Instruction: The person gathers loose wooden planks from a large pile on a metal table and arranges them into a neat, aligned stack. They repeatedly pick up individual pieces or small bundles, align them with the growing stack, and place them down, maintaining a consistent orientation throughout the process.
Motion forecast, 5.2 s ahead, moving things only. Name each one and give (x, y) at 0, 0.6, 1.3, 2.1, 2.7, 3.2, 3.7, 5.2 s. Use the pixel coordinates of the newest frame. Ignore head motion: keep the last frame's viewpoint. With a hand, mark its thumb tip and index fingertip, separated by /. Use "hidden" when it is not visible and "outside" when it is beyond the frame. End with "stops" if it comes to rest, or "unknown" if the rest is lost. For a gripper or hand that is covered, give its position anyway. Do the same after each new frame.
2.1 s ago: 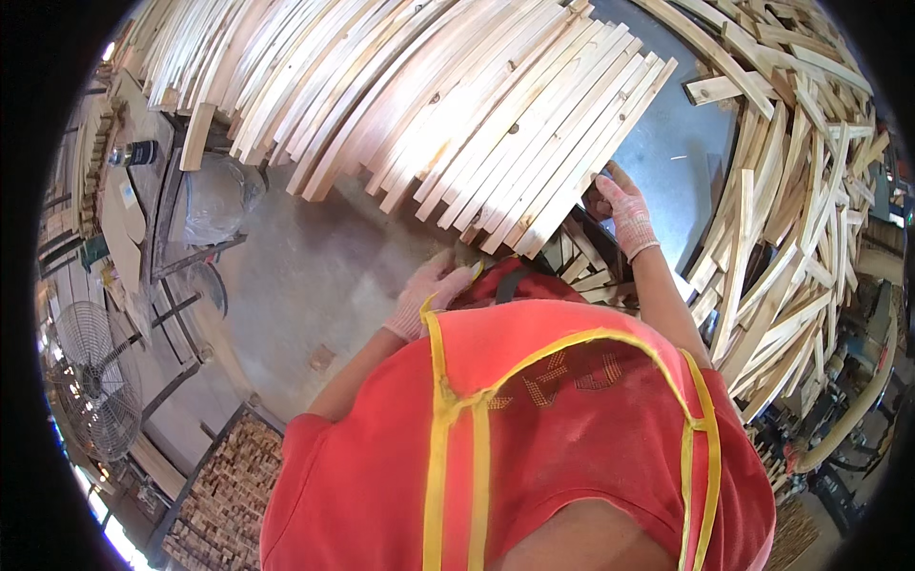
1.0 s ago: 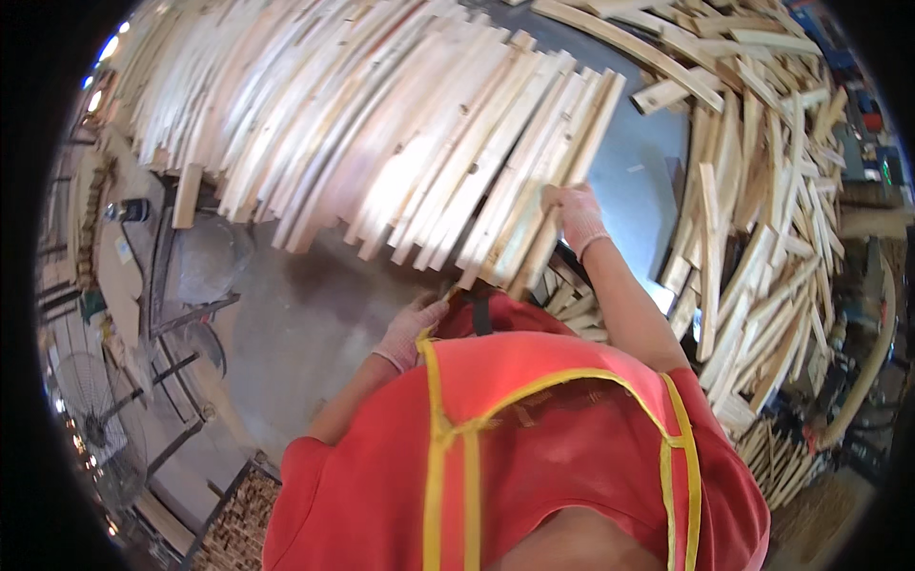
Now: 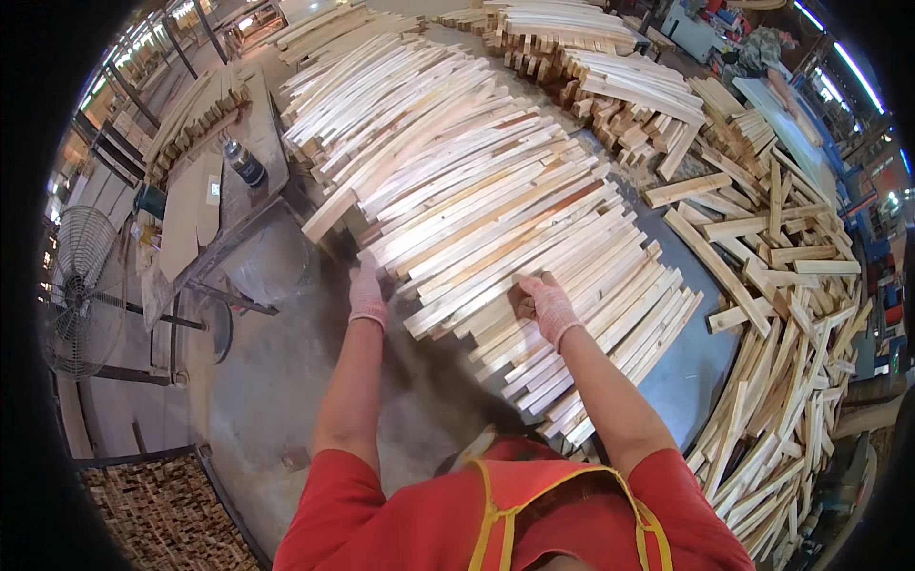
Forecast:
small bundle of wooden planks: (500, 260) (534, 260) (511, 214) (535, 245) (535, 229) (535, 229) (535, 229) hidden
wide bundle of wooden planks: (615, 343) (615, 343) (615, 343) (615, 343) (594, 338) (604, 339) (629, 299) hidden
left hand: (366, 253)/(371, 259) (451, 324)/(439, 330) (488, 200)/(480, 178) (471, 311)/(478, 275) (465, 274)/(458, 241) (516, 359)/(506, 335) (575, 341)/(546, 285) (627, 259)/(641, 225)
right hand: (521, 279)/(523, 276) (556, 278)/(559, 281) (513, 218)/(518, 243) (637, 393)/(659, 394) (616, 385)/(634, 372) (648, 383)/(649, 380) (656, 360)/(653, 355) unknown

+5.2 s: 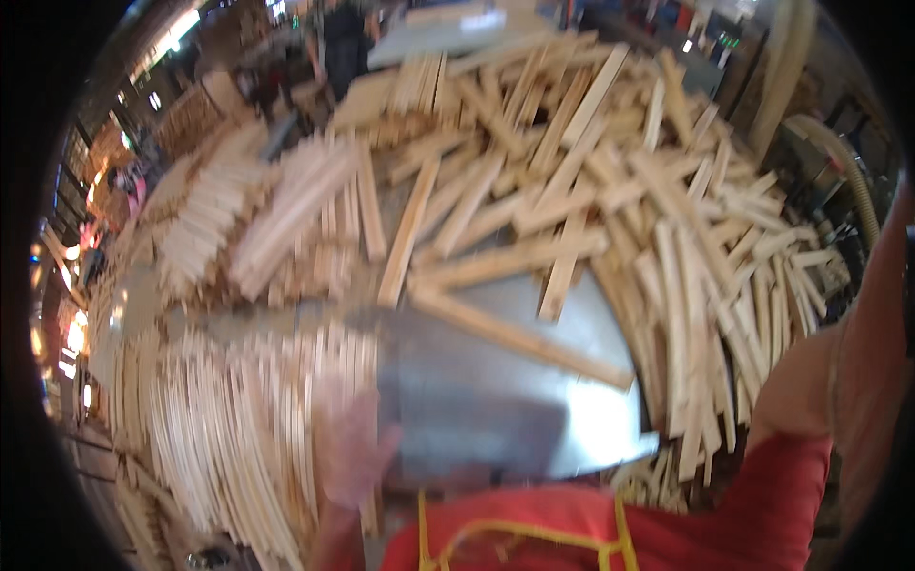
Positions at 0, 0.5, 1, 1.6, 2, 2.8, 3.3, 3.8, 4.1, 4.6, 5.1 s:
pair of wooden planks: hidden hidden (657, 336) (606, 359) (467, 399) (376, 448) hidden hidden hidden hidden hidden
long knotty wooden plank: (522, 340) (522, 340) (522, 340) (522, 340) (522, 340) (507, 351) (412, 427) (387, 415) hidden hidden hidden
pale wooden plank: hidden hidden hidden hidden hidden hidden (665, 268) (675, 262) (628, 312) (525, 398) (453, 423)
tan wooden plank: hidden hidden hidden hidden hidden hidden hidden (698, 237) (698, 237) (674, 243) (555, 393)
left hand: (394, 432)/(371, 393) (500, 495)/(491, 457) (494, 510)/(482, 472) (458, 511)/(446, 478) (466, 442)/(440, 416) (458, 489)/(434, 460) (422, 458)/(395, 433) (433, 461)/(412, 429) (549, 453)/(533, 428) (530, 461)/(523, 457) (461, 482)/(452, 475)
right hand: (776, 199)/(783, 128) (848, 270)/(870, 198) (661, 350)/(667, 342) (584, 400)/(618, 372) (533, 425)/(542, 399) (531, 368)/(532, 335) (409, 490)/(413, 459) (671, 330)/(687, 320) (618, 411)/(625, 371) (645, 285)/(675, 270) (527, 457)/(533, 432)

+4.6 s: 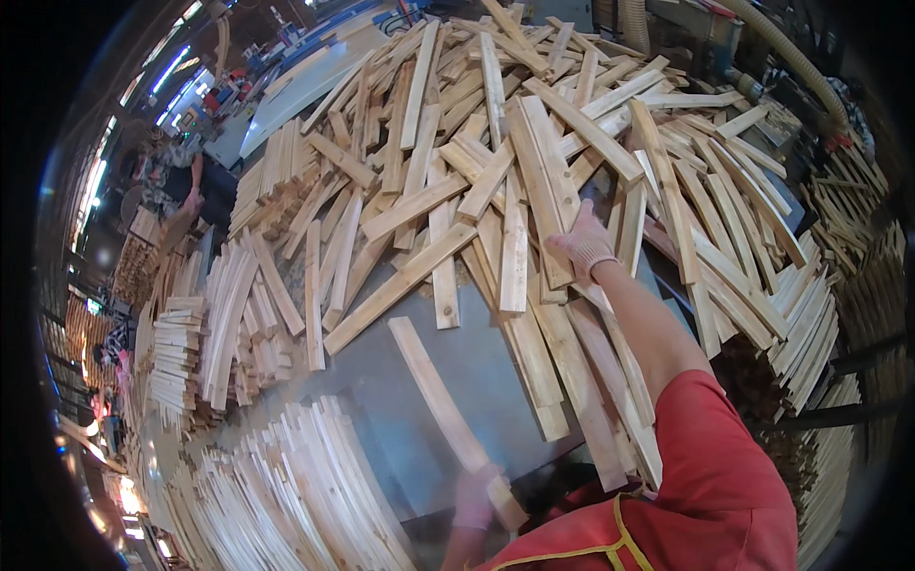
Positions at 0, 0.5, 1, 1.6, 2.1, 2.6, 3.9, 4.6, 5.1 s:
pale wooden plank: (450, 414) (397, 456) (363, 482) (381, 473) hidden hidden hidden hidden hidden
tan wooden plank: (546, 186) (441, 414) hidden hidden hidden hidden hidden hidden hidden
pale wooden plank: hidden (643, 340) (643, 340) (607, 302) (451, 437) (393, 478) (398, 478) hidden hidden
thin pale wooden plank: hidden hidden hidden hidden (658, 349) (663, 320) (434, 453) (380, 469) hidden
tan wooden plank: hidden hidden hidden hidden (693, 338) (693, 338) (473, 447) (403, 469) (399, 455)
left hand: (494, 468)/(492, 464) (440, 503)/(433, 498) (427, 517)/(397, 500) (542, 482)/(523, 452) (476, 445)/(449, 415) (399, 475)/(363, 454) (480, 484)/(456, 467) (458, 498)/(421, 476) (544, 471)/(523, 432)
right hand: (551, 241)/(585, 207) (481, 468)/(485, 439) (465, 455)/(466, 434) (607, 341)/(622, 293) (484, 491)/(481, 434) (651, 342)/(687, 296) (472, 460)/(475, 440) (608, 391)/(631, 360) (594, 415)/(568, 388)

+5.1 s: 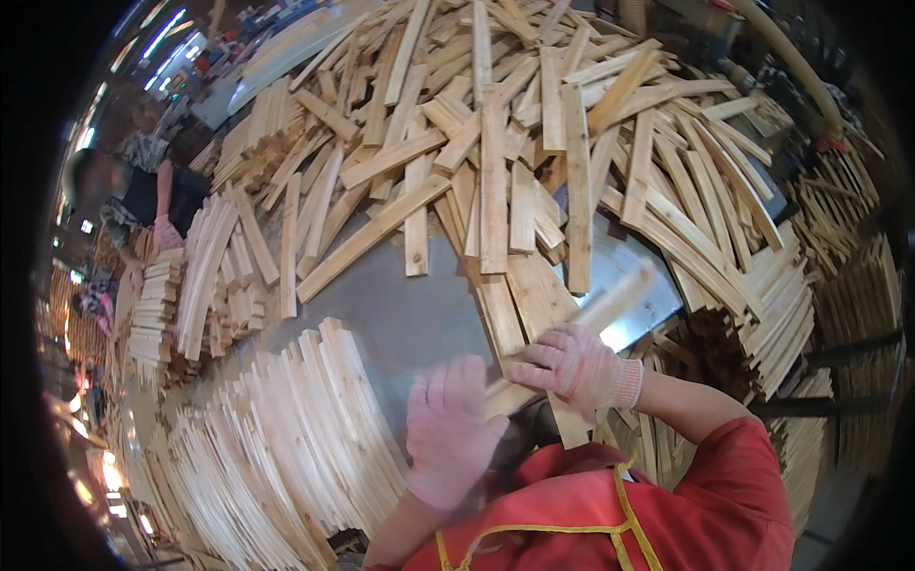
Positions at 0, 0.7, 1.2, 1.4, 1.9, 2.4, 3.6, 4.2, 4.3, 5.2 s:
curved wooden plank: (572, 335) (372, 364) (265, 442) hidden hidden hidden hidden hidden hidden hidden
wide wooden plank: (546, 328) (457, 322) (375, 412) (375, 412) (375, 412) hidden hidden hidden hidden hidden
tan wooden plank: (493, 178) hidden hidden hidden (515, 187) (431, 350) hidden hidden hidden hidden
pale wooden plank: hidden hidden hidden hidden hidden hidden hidden (485, 327) (474, 343) (390, 414)
knotty wooden plank: hidden hidden hidden hidden hidden hidden hidden hidden (507, 334) (436, 407)
left hand: (501, 419)/(480, 375) (420, 438)/(414, 422) (319, 495)/(288, 485) (302, 516)/(276, 517) (404, 475)/(367, 447) (472, 416)/(452, 393) (301, 522)/(269, 515) (483, 445)/(468, 423) (489, 433)/(491, 422) (446, 491)/(413, 477)
right hand: (555, 367)/(528, 336) (472, 416)/(460, 401) (439, 437)/(438, 403) (448, 429)/(449, 397) (513, 246)/(535, 215) (472, 264)/(477, 274) (433, 370)/(435, 330) (515, 401)/(502, 363) (511, 418)/(494, 387) (464, 458)/(460, 430)

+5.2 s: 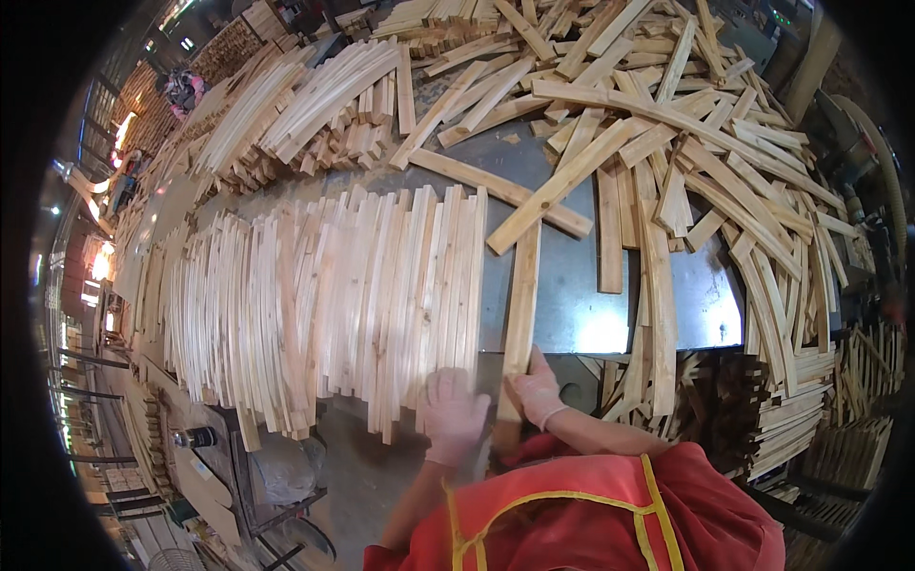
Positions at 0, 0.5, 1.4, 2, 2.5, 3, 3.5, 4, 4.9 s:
yellowish wooden plank: (565, 183) (565, 183) (492, 279) (485, 288) hidden hidden hidden hidden hidden
long tan wooden plank: (500, 190) (500, 190) (500, 190) (538, 243) hidden hidden hidden hidden hidden
tan wooden plank: hidden hidden hidden (658, 271) (655, 268) (511, 290) (516, 290) hidden hidden
yellowish wooden plank: hidden hidden hidden hidden (637, 137) (637, 137) (580, 157) (518, 281) hidden
left hand: (484, 400)/(459, 371) (521, 398)/(496, 363) (510, 364)/(482, 328) (496, 374)/(484, 333) (504, 357)/(495, 318) (548, 312)/(541, 309) (523, 340)/(500, 314) (525, 329)/(508, 298) (511, 305)/(494, 285)
right hand: (514, 376)/(522, 349) (530, 360)/(518, 345) (506, 296)/(503, 275) (574, 324)/(575, 308) (625, 319)/(647, 295) (565, 281)/(566, 251) (570, 207)/(569, 203) (533, 362)/(528, 345) (527, 308)/(526, 278)

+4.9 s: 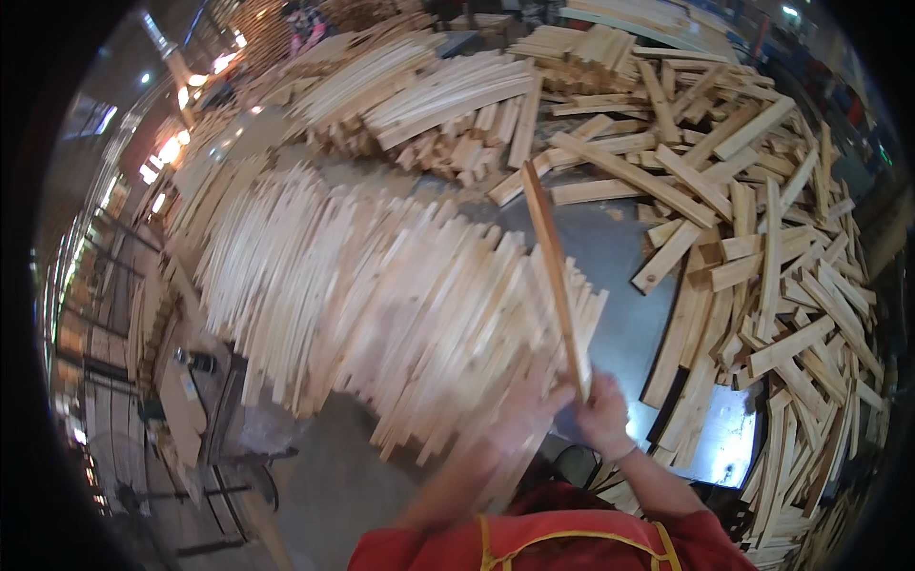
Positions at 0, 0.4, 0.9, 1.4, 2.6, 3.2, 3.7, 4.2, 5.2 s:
brown-edged wooden plank: (555, 278) (388, 311) hidden hidden hidden hidden hidden hidden hidden
small bundle of wooden planks: hidden (536, 390) (536, 390) (587, 382) (544, 381) (545, 359) hidden hidden hidden
left hand: (559, 388)/(551, 362) (383, 344)/(376, 323) (398, 440)/(394, 435) (529, 480)/(519, 476) (487, 395)/(496, 370) (553, 434)/(544, 396) (597, 308)/(593, 264) (471, 356)/(466, 331) (359, 448)/(340, 431)
right hand: (571, 395)/(583, 365) (587, 435)/(608, 405) (569, 415)/(572, 387) (604, 374)/(622, 351) (577, 408)/(585, 377) (585, 307)/(582, 288) (599, 371)/(598, 351) (559, 394)/(573, 367) (497, 337)/(517, 308)

